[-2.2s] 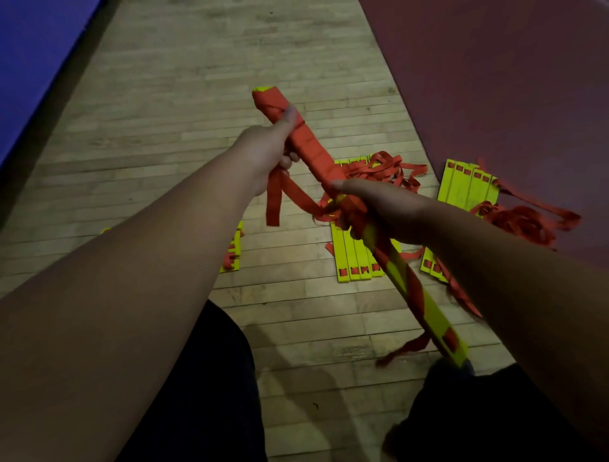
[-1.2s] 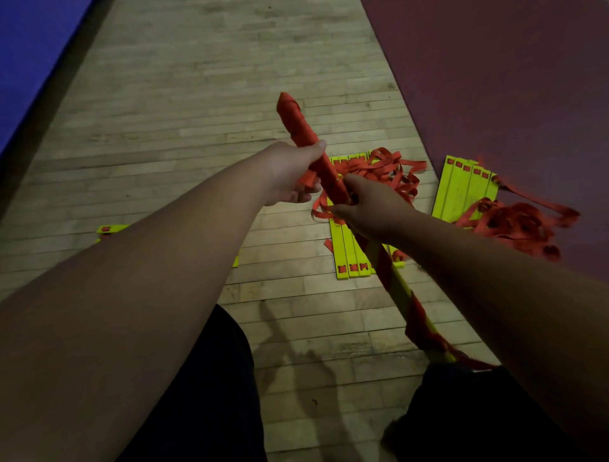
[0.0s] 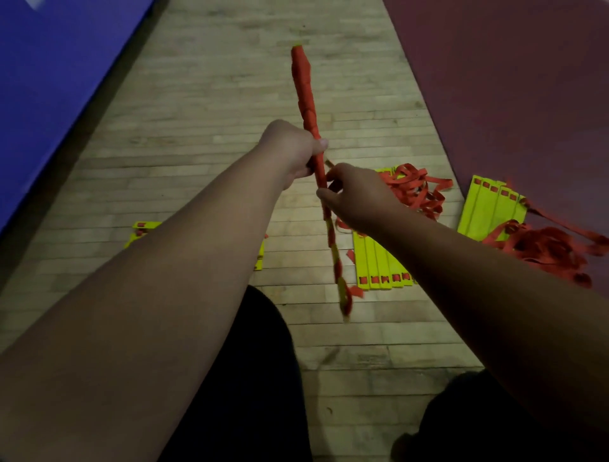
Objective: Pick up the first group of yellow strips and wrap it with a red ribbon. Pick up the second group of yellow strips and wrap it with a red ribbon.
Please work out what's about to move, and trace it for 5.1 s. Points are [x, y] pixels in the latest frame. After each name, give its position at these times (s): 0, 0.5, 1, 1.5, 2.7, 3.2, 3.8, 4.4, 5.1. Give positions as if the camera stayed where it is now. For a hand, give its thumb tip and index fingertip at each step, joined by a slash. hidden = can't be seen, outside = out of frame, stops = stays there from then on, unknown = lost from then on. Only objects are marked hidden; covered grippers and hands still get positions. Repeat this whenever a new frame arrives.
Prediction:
yellow strip bundle wrapped in red ribbon: [322, 186] [194, 245] [181, 309] [220, 344] [216, 373] stops
yellow strips threaded with loose red ribbon: [147, 231] [147, 231] [147, 231] [147, 231] [147, 231] [147, 231] [242, 231] [248, 222] [256, 235]
left hand: [325, 145]/[316, 144] [218, 220]/[215, 218] [186, 318]/[184, 314] [227, 336]/[219, 336] [226, 264]/[228, 248] [242, 265]/[250, 242] [300, 313]/[315, 299] [290, 246]/[298, 245] [273, 273]/[254, 269]
right hand: [320, 189]/[325, 179] [216, 193]/[210, 205] [185, 284]/[182, 300] [213, 308]/[217, 317] [256, 252]/[255, 256] [273, 247]/[273, 252] [309, 253]/[320, 251] [280, 289]/[275, 288] [303, 268]/[316, 251]

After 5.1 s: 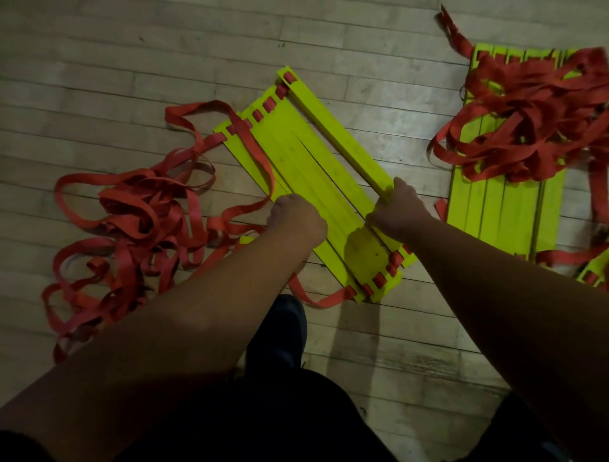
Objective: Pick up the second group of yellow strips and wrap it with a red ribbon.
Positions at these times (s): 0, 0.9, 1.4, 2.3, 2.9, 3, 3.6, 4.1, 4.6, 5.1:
yellow strips threaded with loose red ribbon: [319, 186] [336, 213] [354, 225] outside outside outside outside outside outside outside
left hand: [316, 217]/[285, 202] [339, 223]/[309, 222] [363, 224]/[364, 224] outside unknown
right hand: [366, 222]/[388, 193] [368, 243]/[366, 252] [366, 227]/[354, 243] unknown

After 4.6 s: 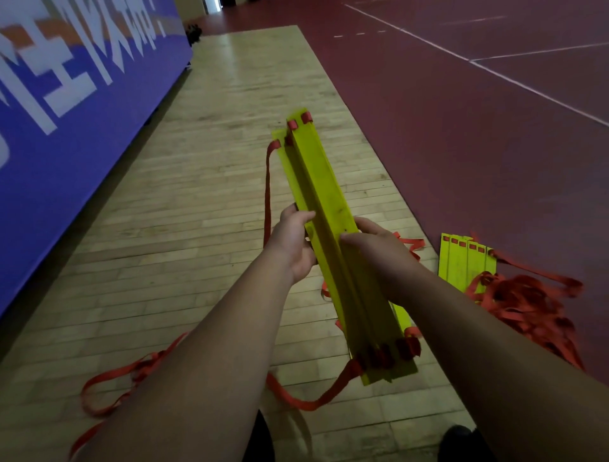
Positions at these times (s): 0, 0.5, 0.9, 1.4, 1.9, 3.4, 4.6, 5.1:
yellow strips threaded with loose red ribbon: [335, 248] [334, 258] [322, 260] [333, 260] [334, 254] [336, 264] [341, 261] [348, 267]
left hand: [313, 215]/[318, 207] [341, 204]/[338, 219] [313, 216]/[329, 226] [316, 218]/[327, 222] [327, 208]/[327, 218] [317, 205]/[319, 206] [338, 219]/[326, 220] [339, 212]/[337, 214]
right hand: [343, 236]/[334, 223] [315, 250]/[334, 207] [333, 223]/[322, 217] [338, 246]/[345, 229] [338, 248]/[342, 248] [355, 254]/[353, 255] [342, 248]/[336, 242] [333, 234]/[333, 239]

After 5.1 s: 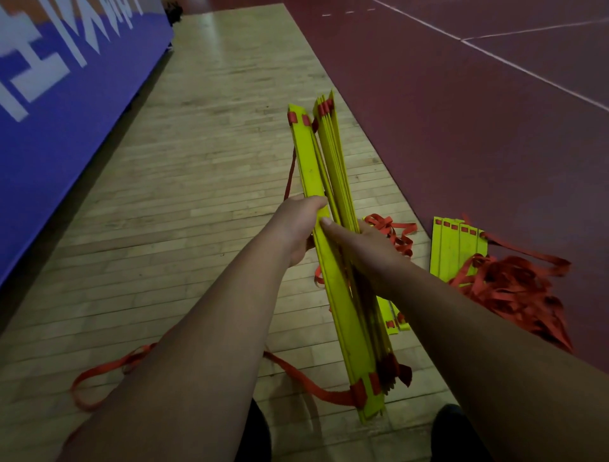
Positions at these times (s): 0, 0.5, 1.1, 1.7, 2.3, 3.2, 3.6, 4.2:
yellow strips threaded with loose red ribbon: [341, 252] [337, 251] [326, 259] [320, 259] [326, 256] [326, 259] [326, 241] [340, 249]
left hand: [330, 196]/[328, 198] [326, 182]/[310, 195] [302, 190]/[292, 195] [327, 206]/[298, 209] [318, 187]/[309, 194] [320, 193]/[298, 195] [319, 200]/[305, 202] [322, 175]/[318, 192]
right hand: [324, 218]/[324, 224] [330, 219]/[336, 233] [335, 213]/[326, 239] [330, 236]/[329, 247] [323, 214]/[335, 235] [331, 220]/[344, 230] [335, 219]/[340, 242] [320, 225]/[336, 232]

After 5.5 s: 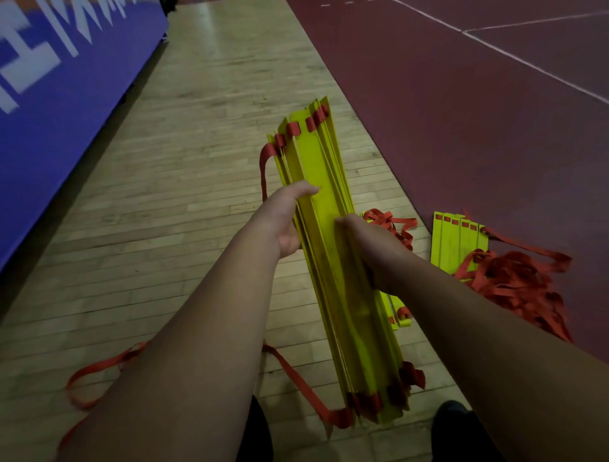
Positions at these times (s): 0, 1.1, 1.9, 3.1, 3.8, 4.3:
yellow strips threaded with loose red ribbon: [338, 257] [338, 265] [335, 263] [340, 258] [365, 265] [369, 266]
left hand: [322, 193]/[314, 195] [326, 177]/[303, 200] [323, 192]/[310, 191] [325, 175]/[323, 191] [304, 172]/[297, 181] [302, 165]/[299, 172]
right hand: [336, 216]/[328, 238] [308, 239]/[321, 257] [319, 245]/[324, 246] [322, 264]/[322, 260] [330, 253]/[339, 254] [335, 248]/[341, 265]

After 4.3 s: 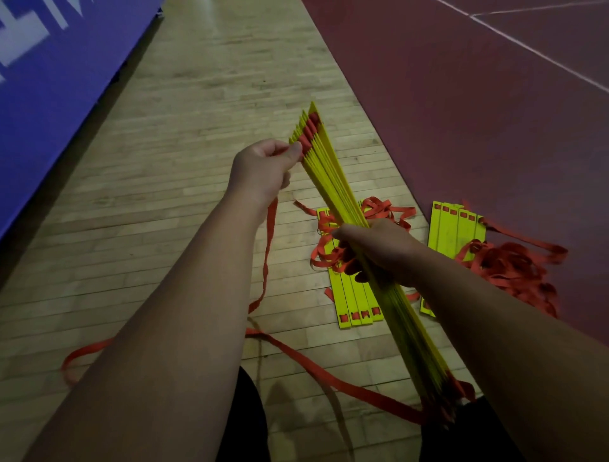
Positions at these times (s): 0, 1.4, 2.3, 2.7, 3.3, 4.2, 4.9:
yellow strips threaded with loose red ribbon: [366, 252] [362, 257] [367, 258] [368, 258] [367, 259] [397, 252] [402, 256]
left hand: [301, 146]/[298, 154] [294, 164]/[291, 162] [311, 153]/[281, 134] [311, 153]/[287, 136] [355, 169]/[343, 198] [380, 250]/[365, 273] [371, 288]/[359, 277]
right hand: [333, 233]/[338, 251] [327, 230]/[333, 257] [335, 256]/[347, 266] [337, 257]/[348, 273] [334, 249]/[345, 260] [391, 212]/[392, 226] [392, 218]/[388, 233]

